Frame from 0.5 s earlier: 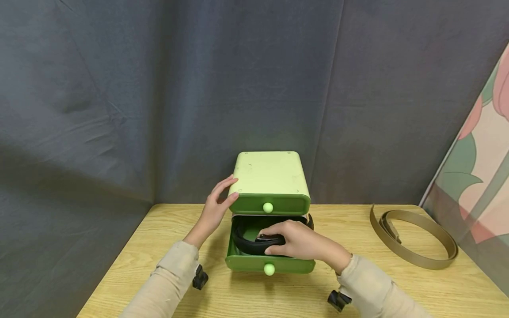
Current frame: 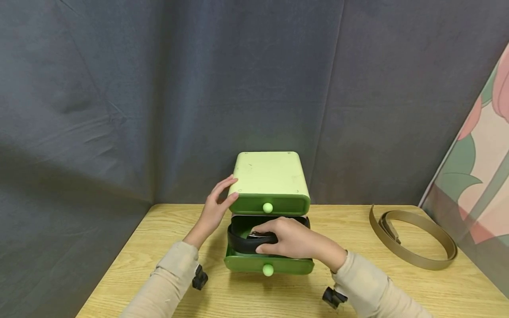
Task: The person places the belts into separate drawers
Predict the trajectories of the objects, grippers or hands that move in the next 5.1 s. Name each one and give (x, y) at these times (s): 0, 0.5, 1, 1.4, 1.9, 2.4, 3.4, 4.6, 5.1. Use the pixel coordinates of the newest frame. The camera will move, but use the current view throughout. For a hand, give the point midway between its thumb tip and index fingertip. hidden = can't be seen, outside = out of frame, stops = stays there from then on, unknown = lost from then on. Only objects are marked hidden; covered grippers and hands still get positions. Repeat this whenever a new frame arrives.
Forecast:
black leather belt: (266, 237) (263, 240) (257, 243) (259, 242) (264, 243) (265, 238) stops
right hand: (259, 244) (252, 253) (249, 256) (257, 254) (267, 253) (268, 247) (274, 251) (313, 256) (312, 259)

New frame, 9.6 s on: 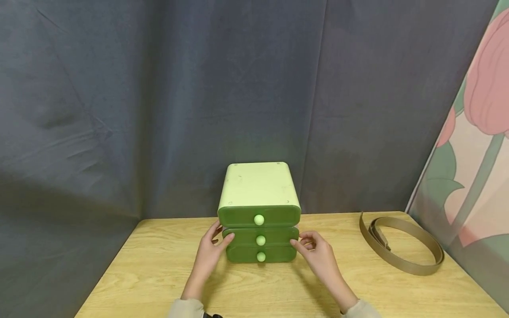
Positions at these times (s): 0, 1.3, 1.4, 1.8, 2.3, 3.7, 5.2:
green drawer with round knob: (261, 255) (261, 255) (261, 254) (261, 255) (260, 258) (265, 300) (266, 301)
right hand: (300, 239) (264, 261) (264, 260) (266, 261) (264, 266) (272, 315) (356, 254)

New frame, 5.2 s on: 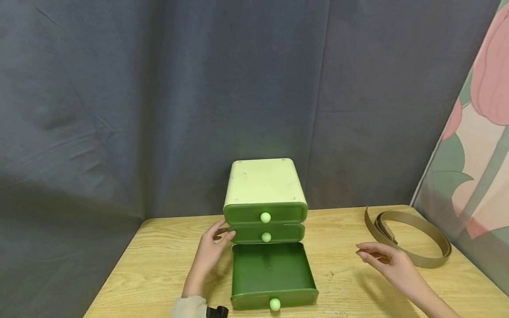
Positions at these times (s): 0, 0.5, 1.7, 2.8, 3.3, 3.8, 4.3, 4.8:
tan canvas belt: (409, 238) (409, 238) (405, 234) (379, 246) (366, 250) (358, 259) (348, 274) (325, 275)
right hand: (364, 250) (386, 227) (388, 228) (377, 243) (369, 253) (365, 269) (354, 283) (331, 290)

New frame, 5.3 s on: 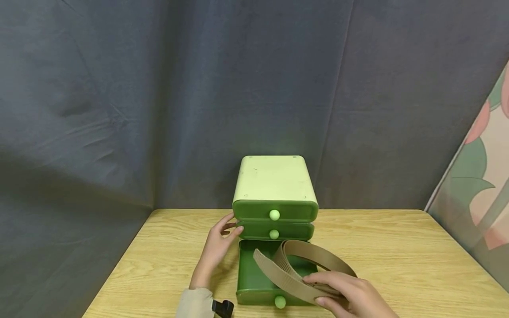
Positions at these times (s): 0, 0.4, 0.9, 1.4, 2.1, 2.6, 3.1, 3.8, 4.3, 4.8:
tan canvas belt: (306, 272) (289, 270) (279, 265) stops
right hand: (315, 291) (298, 287) (284, 278) (281, 273) (287, 278) (288, 277) (299, 277) (298, 310) (292, 311) (279, 312)

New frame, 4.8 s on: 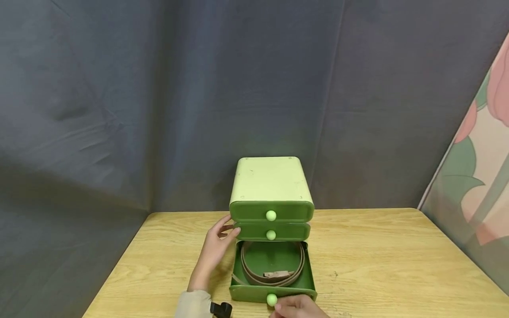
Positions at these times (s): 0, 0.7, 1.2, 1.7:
green drawer with round knob: (273, 294) (274, 267) (272, 250) (271, 250)
right hand: (277, 311) (276, 276) (274, 256) (274, 255)

